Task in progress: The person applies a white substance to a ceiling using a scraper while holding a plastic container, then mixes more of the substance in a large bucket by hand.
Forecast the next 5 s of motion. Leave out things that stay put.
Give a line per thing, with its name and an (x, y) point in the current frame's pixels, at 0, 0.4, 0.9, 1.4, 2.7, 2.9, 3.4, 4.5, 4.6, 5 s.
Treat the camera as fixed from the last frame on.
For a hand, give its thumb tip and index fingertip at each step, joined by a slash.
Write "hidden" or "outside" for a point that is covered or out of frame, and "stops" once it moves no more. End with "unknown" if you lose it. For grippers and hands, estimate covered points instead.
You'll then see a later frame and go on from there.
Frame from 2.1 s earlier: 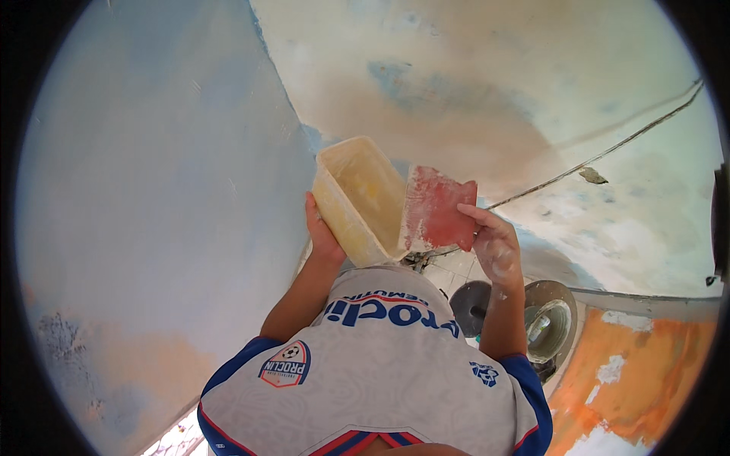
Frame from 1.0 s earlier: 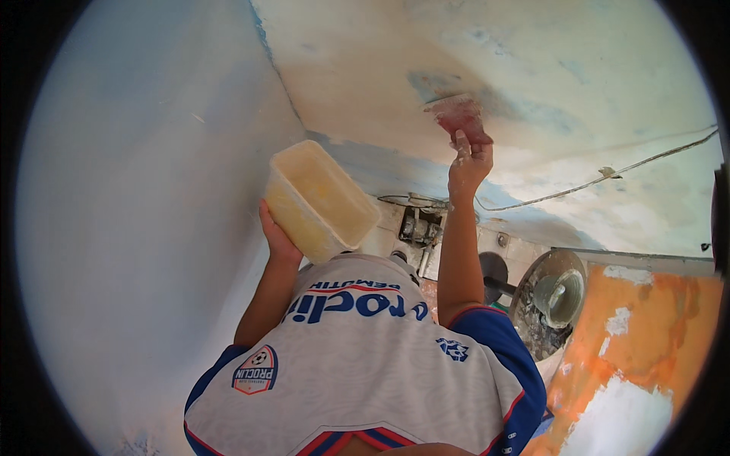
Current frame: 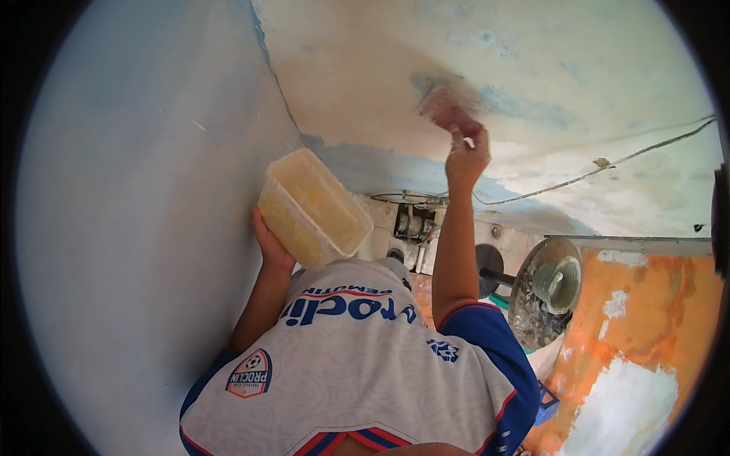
yellowish plastic container: (311, 209) (313, 210) (317, 208) (317, 207) (315, 210) (314, 212) hidden (341, 208) stops
red plastic scraper: (449, 111) (457, 105) (476, 110) (444, 111) (434, 110) (516, 130) (497, 127) (476, 112) (528, 128) (536, 128)
right hand: (455, 129)/(463, 127) (467, 123)/(475, 112) (485, 126)/(491, 116) (457, 125)/(465, 115) (457, 130)/(465, 119) (516, 150)/(525, 145) (502, 141)/(512, 136) (487, 130)/(495, 123) (532, 144)/(539, 140) (539, 143)/(546, 141)

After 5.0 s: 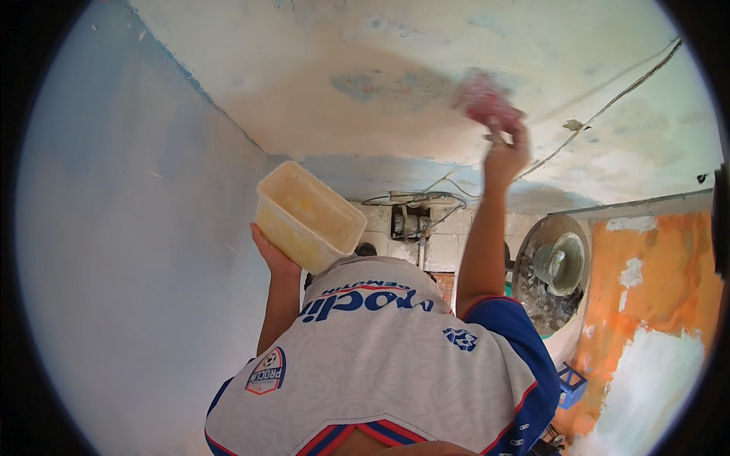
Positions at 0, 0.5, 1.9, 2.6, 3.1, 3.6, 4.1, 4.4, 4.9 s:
yellowish plastic container: (308, 217) (302, 209) (295, 210) (288, 209) (293, 210) (292, 214) (291, 218) (292, 216) (310, 224)
red plastic scraper: (488, 104) (493, 112) (412, 105) (512, 115) (493, 111) (483, 114) (488, 112) (435, 122) (491, 126)
left hand: (253, 224)/(276, 201) (244, 214)/(268, 193) (240, 211)/(265, 193) stops
right hand: (495, 119)/(503, 115) (499, 126)/(506, 123) (423, 120)/(432, 109) (510, 134)/(519, 134) (501, 126)/(510, 123) (490, 129)/(498, 125) (496, 127)/(508, 119) (449, 143)/(456, 132) (500, 147)/(504, 142)

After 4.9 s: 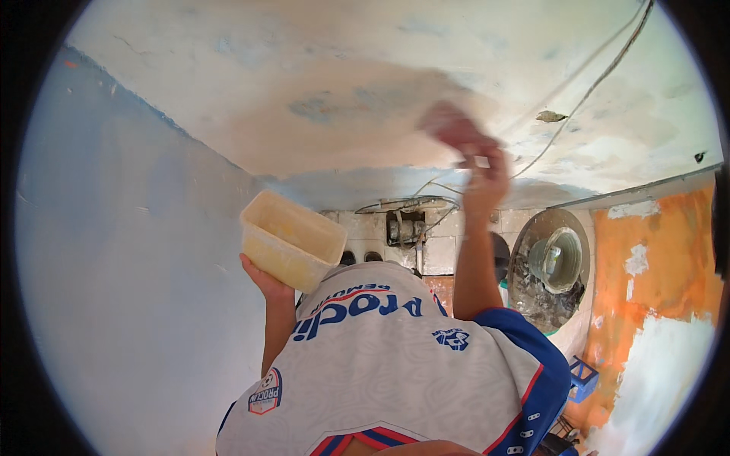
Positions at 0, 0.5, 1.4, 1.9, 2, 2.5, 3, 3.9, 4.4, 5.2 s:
yellowish plastic container: (292, 241) (322, 252) (283, 220) (274, 216) (270, 221) (273, 214) (281, 220) (295, 238) (274, 239) (263, 233)
red plastic scraper: (456, 129) (513, 115) (462, 107) (440, 107) (513, 114) (488, 103) (459, 104) (398, 136) (521, 124) (353, 137)
left hand: (243, 255)/(259, 230) (270, 265)/(289, 241) (230, 225)/(252, 201) (224, 220)/(247, 198) (221, 227)/(243, 204) (223, 223)/(242, 198) (233, 234)/(249, 207) (248, 254)/(263, 228) (227, 253)/(244, 227) unknown
right hand: (468, 150)/(472, 144) (513, 136)/(518, 135) (471, 120)/(479, 116) (452, 124)/(463, 115) (521, 135)/(524, 133) (497, 120)/(506, 114) (467, 122)/(478, 113) (415, 148)/(419, 139) (524, 144)/(531, 141) (368, 147)/(373, 135)

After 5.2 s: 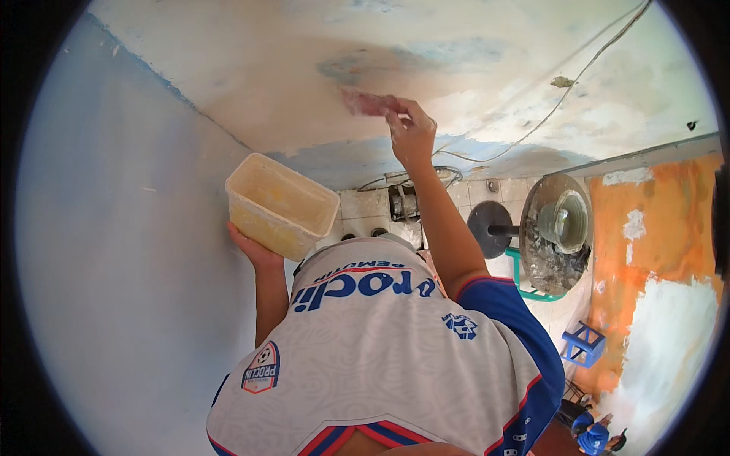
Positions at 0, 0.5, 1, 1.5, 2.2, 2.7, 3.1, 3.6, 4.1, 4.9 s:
red plastic scraper: (372, 104) (384, 102) (420, 105) (493, 105) (354, 121) (396, 103) (496, 85) (505, 90) (526, 88) (452, 109)
right hand: (388, 113)/(392, 100) (402, 113)/(408, 102) (434, 121)/(440, 114) (504, 127)/(507, 125) (378, 130)/(382, 121) (415, 118)/(421, 108) (494, 102)/(501, 100) (504, 108)/(510, 105) (535, 110)/(539, 109) (470, 122)/(472, 121)

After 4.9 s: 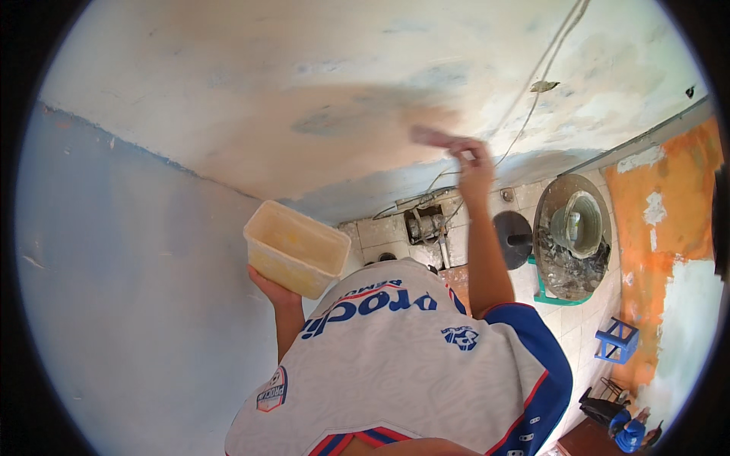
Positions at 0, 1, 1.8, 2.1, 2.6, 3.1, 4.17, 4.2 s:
yellowish plastic container: (295, 250) (315, 224) (309, 229) (308, 227) (301, 233) (300, 230) (293, 241) (293, 241)
red plastic scraper: (437, 138) (421, 170) (355, 216) (347, 227) (293, 233) (293, 241) stops
left hand: (247, 266)/(265, 240) (256, 240)/(275, 204) (246, 245)/(265, 203) (246, 242)/(265, 203) (234, 249)/(254, 210) (233, 250)/(252, 211) (230, 258)/(253, 219) (229, 258)/(252, 219)
right hand: (457, 148)/(459, 147) (447, 174)/(451, 167) (386, 225)/(382, 224) (380, 237)/(369, 228) (317, 242)/(310, 225) (316, 253)/(315, 241) (305, 256)/(306, 241) (304, 257)/(306, 242)

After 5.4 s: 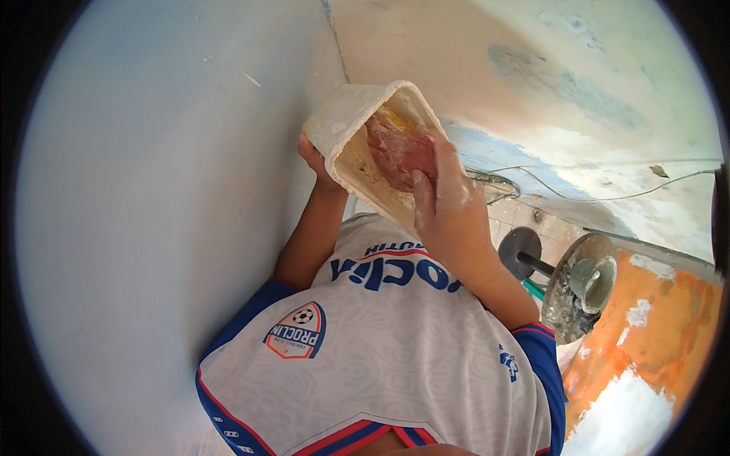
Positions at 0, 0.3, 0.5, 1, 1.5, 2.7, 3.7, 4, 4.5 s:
yellowish plastic container: (375, 150) (376, 150) (377, 150) (381, 149) (385, 147) (485, 174) (559, 235) (549, 222) (561, 254)
red plastic scraper: (399, 153) (387, 150) (382, 151) (386, 156) (381, 152) (535, 214) (589, 251) (597, 252) (563, 264)
right hand: (422, 176)/(428, 130) (409, 172)/(398, 126) (404, 167)/(398, 122) (403, 172)/(400, 133) (400, 168)/(395, 132) (538, 226)/(548, 193) (590, 261)/(598, 237) (601, 259)/(612, 237) (613, 283)/(619, 274)

